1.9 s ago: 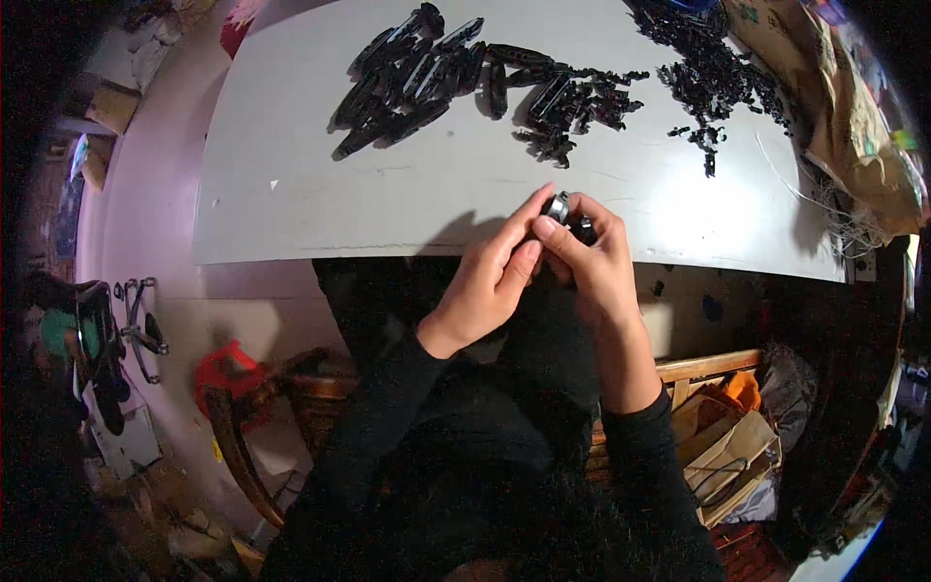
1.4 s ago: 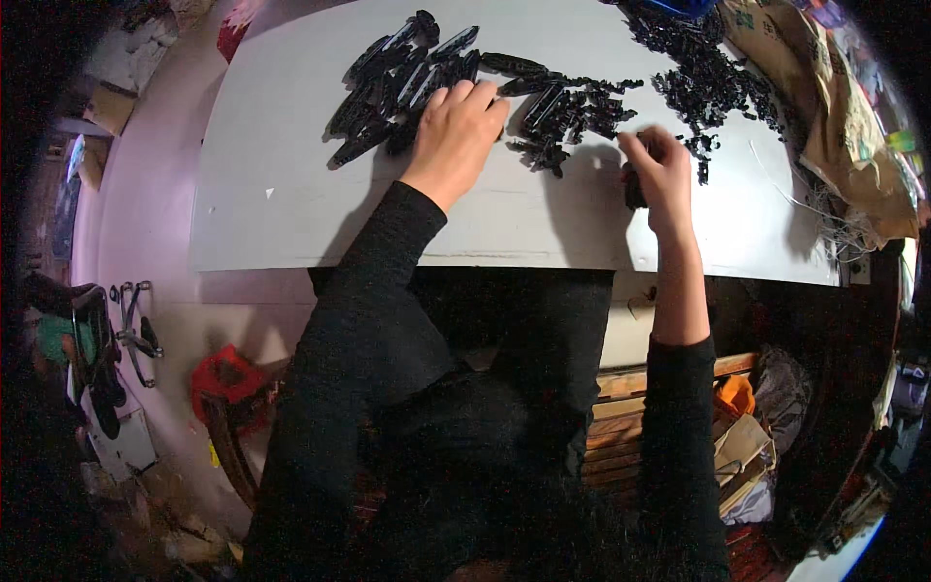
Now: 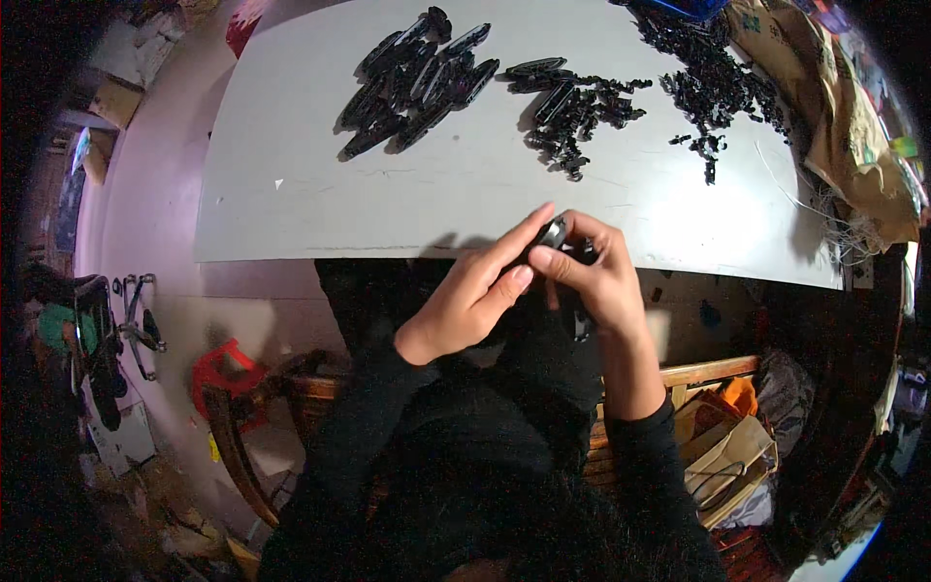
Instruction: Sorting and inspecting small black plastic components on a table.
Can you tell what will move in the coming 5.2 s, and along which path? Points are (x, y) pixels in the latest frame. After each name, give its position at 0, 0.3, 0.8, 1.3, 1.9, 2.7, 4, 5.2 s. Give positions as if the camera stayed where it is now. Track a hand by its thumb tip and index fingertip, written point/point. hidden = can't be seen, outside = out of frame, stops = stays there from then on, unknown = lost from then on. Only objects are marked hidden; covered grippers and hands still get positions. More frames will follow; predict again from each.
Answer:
long black plastic housing: (423, 124) (423, 124) (449, 127) (478, 164) (509, 193) (594, 180) hidden hidden
long black plastic housing: (371, 137) (371, 137) (371, 137) (371, 137) (371, 137) (382, 156) (520, 235) (607, 253)
long black plastic housing: hidden hidden hidden (444, 111) (444, 111) (444, 111) (444, 111) (466, 179)
small black plastic clip: hidden hidden (575, 166) (522, 201) (521, 212) hidden hidden hidden
left hand: (527, 273)/(540, 205) (469, 224)/(474, 186) (449, 141)/(433, 122) (473, 169)/(482, 143) (512, 224)/(495, 161) (393, 151)/(375, 133) (517, 269)/(515, 199) (470, 187)/(477, 169)
right hand: (531, 257)/(541, 256) (547, 259)/(547, 246) (589, 170)/(589, 161) (528, 202)/(526, 189) (521, 217)/(523, 218) (573, 184)/(589, 176) (524, 255)/(529, 240) (581, 192)/(579, 202)

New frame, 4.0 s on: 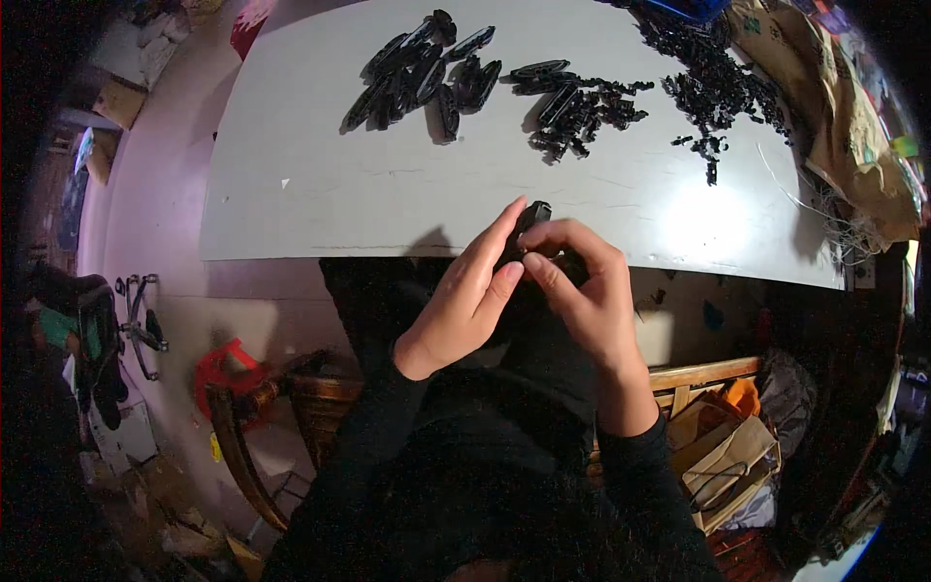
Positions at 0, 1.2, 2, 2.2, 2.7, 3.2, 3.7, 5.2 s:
long black plastic housing: (527, 230) (612, 249) (571, 262) hidden hidden hidden hidden hidden
long black plastic housing: (448, 112) (471, 178) (532, 241) (521, 285) hidden hidden hidden hidden
long black plastic housing: (486, 83) (486, 83) (486, 83) (486, 83) (469, 83) (482, 150) (522, 182) (557, 226)
long black plastic housing: hidden hidden hidden hidden hidden (438, 120) (438, 120) (519, 194)
small black plastic clip: hidden hidden hidden hidden (555, 155) (572, 186) (534, 199) hidden
small black plastic clip: hidden hidden hidden hidden hidden (554, 160) (554, 160) (527, 206)
left hand: (522, 267)/(519, 198) (474, 186)/(481, 169) (511, 276)/(524, 210) (492, 298)/(520, 245) (482, 115)/(474, 100) (470, 140)/(483, 122) (518, 202)/(517, 143) (520, 221)/(510, 166)
right hand: (528, 254)/(534, 239) (585, 191)/(582, 201) (519, 252)/(530, 255) (512, 300)/(516, 287) (567, 164)/(565, 154) (576, 184)/(572, 185) (531, 210)/(535, 212) (524, 212)/(529, 212)

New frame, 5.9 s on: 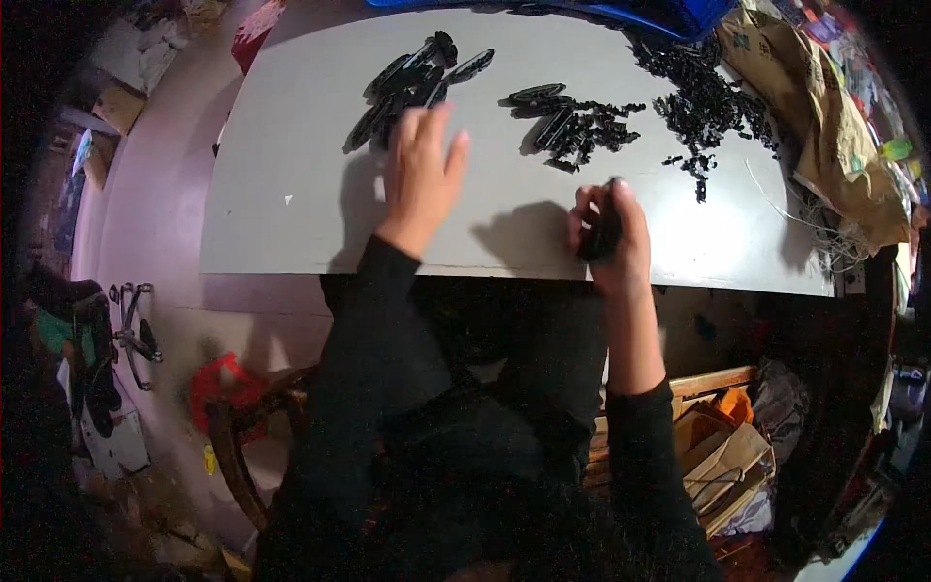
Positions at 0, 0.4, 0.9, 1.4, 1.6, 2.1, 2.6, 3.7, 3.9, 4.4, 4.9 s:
long black plastic housing: (598, 237) (571, 177) (559, 238) hidden hidden hidden hidden hidden hidden hidden hidden
long black plastic housing: (605, 221) (572, 174) (561, 235) hidden hidden hidden hidden hidden hidden hidden hidden
long black plastic housing: (435, 96) (452, 121) (511, 207) (519, 276) hidden hidden hidden hidden hidden hidden hidden
long black plastic housing: hidden hidden hidden hidden hidden (457, 170) (512, 210) (543, 241) (608, 190) (580, 168) (600, 213)
short black plastic housing piece: hidden hidden hidden hidden hidden (388, 142) (388, 142) (388, 142) (382, 145) (372, 150) (361, 149)
small black plastic clip: hidden hidden hidden hidden hidden (587, 180) (542, 239) hidden hidden hidden hidden
small black plastic clip: hidden hidden hidden hidden hidden hidden (573, 156) (573, 156) (573, 156) (557, 155) (564, 191)
left hand: (473, 143)/(460, 108) (447, 139)/(441, 109) (506, 226)/(502, 179) (496, 271)/(512, 226) (425, 128)/(413, 101) (462, 175)/(455, 147) (506, 222)/(515, 194) (529, 264)/(545, 209) (431, 170)/(428, 141) (358, 169)/(353, 145) (359, 121)/(356, 103)
right hand: (614, 188)/(591, 193) (565, 180)/(572, 170) (512, 235)/(519, 236) (502, 292)/(505, 283) (549, 230)/(545, 218) (592, 183)/(600, 180) (547, 239)/(548, 243) (537, 248)/(544, 253) (611, 183)/(606, 177) (568, 169)/(579, 157) (571, 197)/(573, 200)

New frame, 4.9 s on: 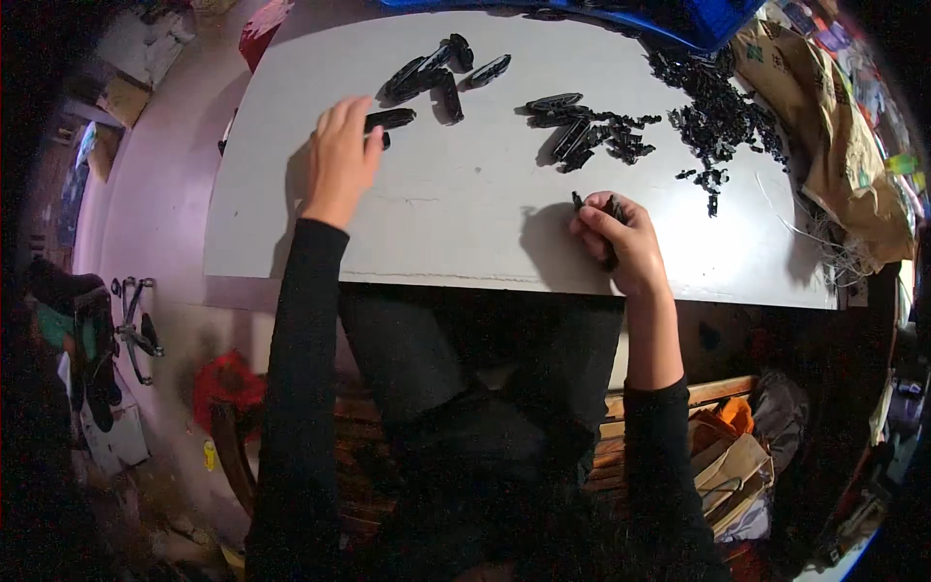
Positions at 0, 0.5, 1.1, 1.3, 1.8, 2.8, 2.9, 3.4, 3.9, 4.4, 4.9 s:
long black plastic housing: (612, 226) (583, 250) (571, 268) (556, 295) hidden hidden hidden hidden hidden hidden hidden
long black plastic housing: (387, 119) (436, 146) (547, 252) (533, 284) hidden hidden hidden hidden hidden hidden hidden
long black plastic housing: (449, 96) (449, 96) (449, 96) (449, 96) (449, 96) (485, 146) (501, 171) (551, 231) (624, 231) (636, 222) (596, 212)
long black plastic housing: hidden (555, 103) (555, 103) (555, 103) (555, 103) (555, 103) (555, 103) (555, 103) (555, 103) (578, 81) (593, 89)
small black plastic clip: (577, 204) (542, 239) hidden hidden hidden hidden hidden hidden hidden hidden hidden
small black plastic clip: hidden hidden hidden hidden hidden (589, 206) (586, 216) (552, 237) hidden hidden hidden
small black plastic clip: hidden hidden hidden hidden hidden (575, 179) (573, 178) (573, 178) (573, 178) (573, 178) (574, 202)
left hand: (367, 125)/(363, 106) (424, 151)/(441, 148) (527, 275)/(533, 216) (514, 309)/(526, 252) (547, 335)/(532, 297) (481, 152)/(478, 136) (504, 178)/(501, 166) (540, 254)/(546, 201) (480, 91)/(458, 55) (585, 136)/(579, 93) (507, 206)/(500, 155)
right hand: (583, 209)/(585, 211) (544, 245)/(548, 241) (532, 254)/(542, 253) (529, 282)/(527, 274) (570, 280)/(544, 277) (593, 202)/(592, 207) (592, 214)/(591, 218) (558, 241)/(560, 234) (638, 218)/(623, 213) (634, 209)/(629, 200) (567, 214)/(574, 209)

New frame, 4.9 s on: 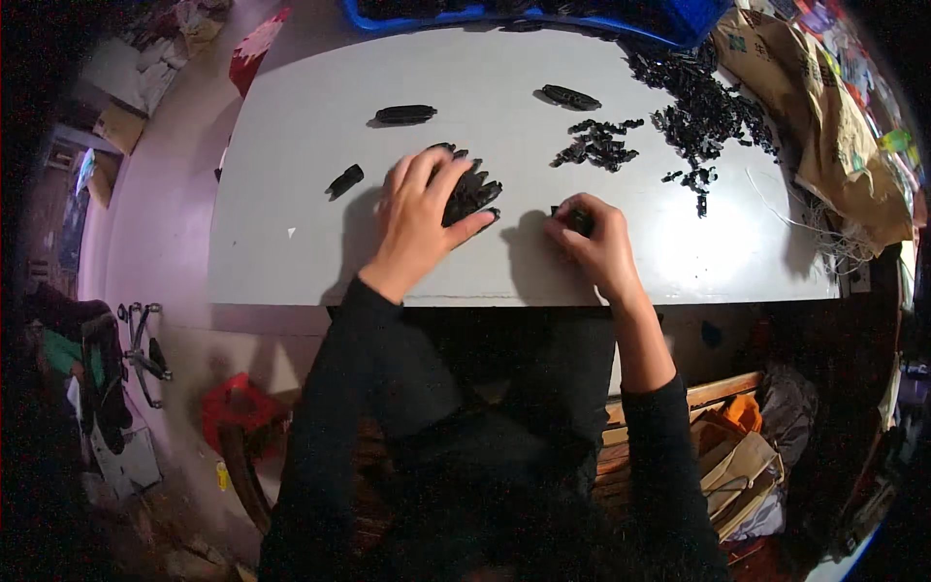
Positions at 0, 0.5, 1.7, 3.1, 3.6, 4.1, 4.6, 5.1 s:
long black plastic housing: (577, 221) (576, 284) (564, 150) (547, 314) hidden hidden hidden hidden
long black plastic housing: hidden (484, 251) (568, 151) (552, 302) (541, 327) hidden hidden hidden
long black plastic housing: (477, 199) (468, 203) (485, 221) (499, 280) (516, 318) hidden hidden hidden
long black plastic housing: hidden hidden (451, 190) (451, 190) (451, 190) (470, 179) (489, 235) (529, 277)
small black plastic clip: (556, 212) (533, 272) hidden hidden hidden hidden hidden hidden
small black plastic clip: hidden hidden hidden (546, 145) (546, 145) (550, 137) (496, 274) hidden
left hand: (489, 222)/(477, 172) (474, 253)/(482, 248) (481, 233)/(476, 218) (503, 305)/(495, 243) (496, 349)/(513, 286) (464, 197)/(455, 180) (494, 256)/(493, 204) (518, 304)/(526, 242)
right hand: (550, 225)/(557, 219) (536, 280)/(537, 275) (561, 159)/(569, 155) (510, 296)/(515, 301) (497, 330)/(503, 317) (567, 137)/(565, 130) (513, 272)/(507, 261) (516, 284)/(528, 279)

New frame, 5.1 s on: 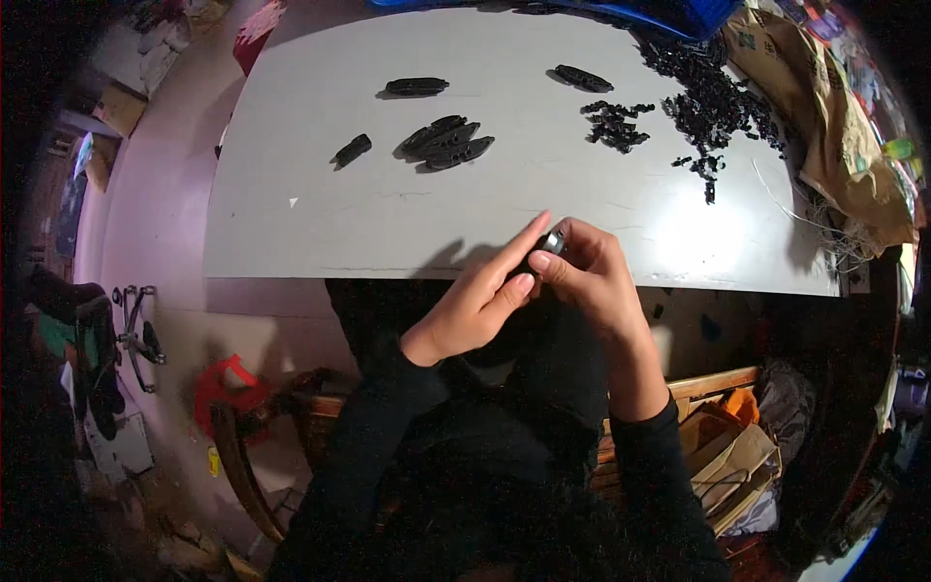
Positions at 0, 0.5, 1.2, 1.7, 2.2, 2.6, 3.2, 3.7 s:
long black plastic housing: (545, 250) (665, 150) (581, 239) (604, 247) (585, 267) (567, 286) (563, 290) hidden
long black plastic housing: (460, 153) (472, 153) (530, 199) (593, 231) (584, 229) (576, 227) (563, 288) hidden
long black plastic housing: hidden hidden (449, 139) (449, 139) (468, 154) (510, 172) (529, 275) hidden
small black plastic clip: hidden hidden hidden hidden (616, 129) (523, 213) hidden hidden
left hand: (533, 278)/(542, 217) (465, 170)/(459, 145) (530, 223)/(526, 170) (524, 216)/(529, 169) (464, 164)/(451, 144) (500, 187)/(505, 155) (509, 293)/(526, 237) (447, 150)/(426, 131)
right hand: (532, 257)/(543, 254) (652, 151)/(652, 139) (538, 226)/(541, 233) (606, 198)/(596, 214) (621, 132)/(621, 119) (533, 214)/(533, 219) (519, 287)/(525, 287) (626, 155)/(620, 138)

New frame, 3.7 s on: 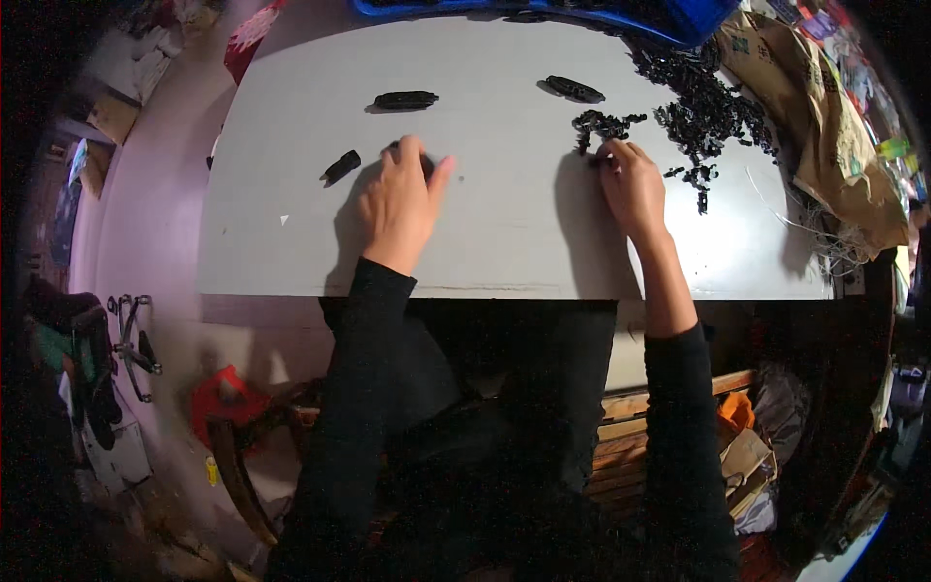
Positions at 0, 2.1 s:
long black plastic housing: (423, 163) (583, 182)
left hand: (435, 165)/(413, 147) (439, 130)/(434, 94)
right hand: (615, 166)/(609, 149) (603, 174)/(599, 175)

